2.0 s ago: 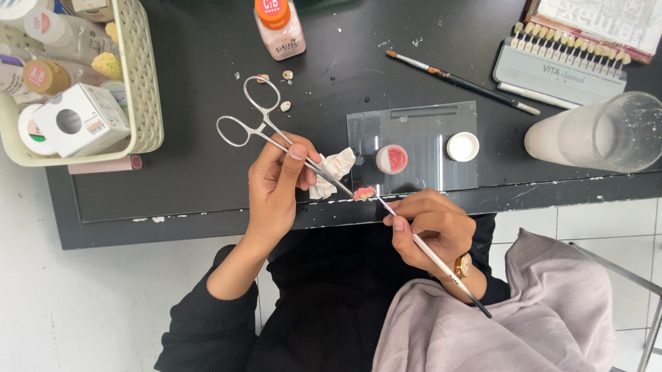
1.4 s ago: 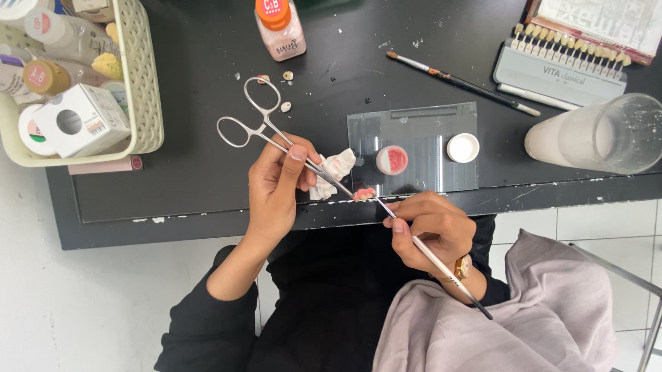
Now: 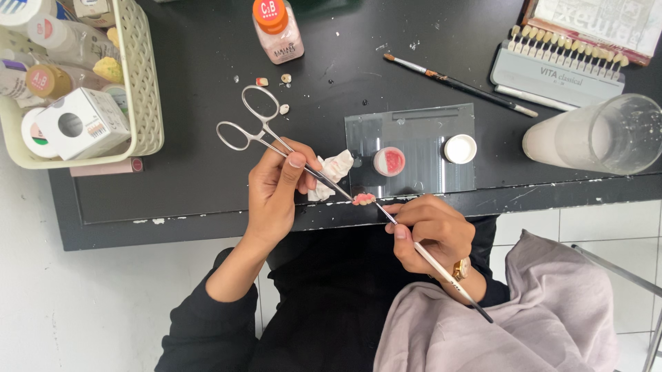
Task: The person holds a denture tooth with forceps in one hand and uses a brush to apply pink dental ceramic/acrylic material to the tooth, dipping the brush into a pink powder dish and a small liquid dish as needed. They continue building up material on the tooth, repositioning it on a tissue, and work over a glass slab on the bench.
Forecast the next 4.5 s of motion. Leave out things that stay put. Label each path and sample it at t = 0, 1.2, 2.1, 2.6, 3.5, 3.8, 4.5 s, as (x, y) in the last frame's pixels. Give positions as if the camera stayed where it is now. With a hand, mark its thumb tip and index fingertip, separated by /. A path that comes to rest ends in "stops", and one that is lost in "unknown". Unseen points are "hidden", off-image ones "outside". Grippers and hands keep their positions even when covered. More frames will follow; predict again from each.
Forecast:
left hand: (298, 156)/(313, 165) (296, 155)/(313, 166) (289, 166)/(306, 176) stops
right hand: (399, 219)/(413, 232) (402, 218)/(413, 232) (389, 230)/(405, 236) stops

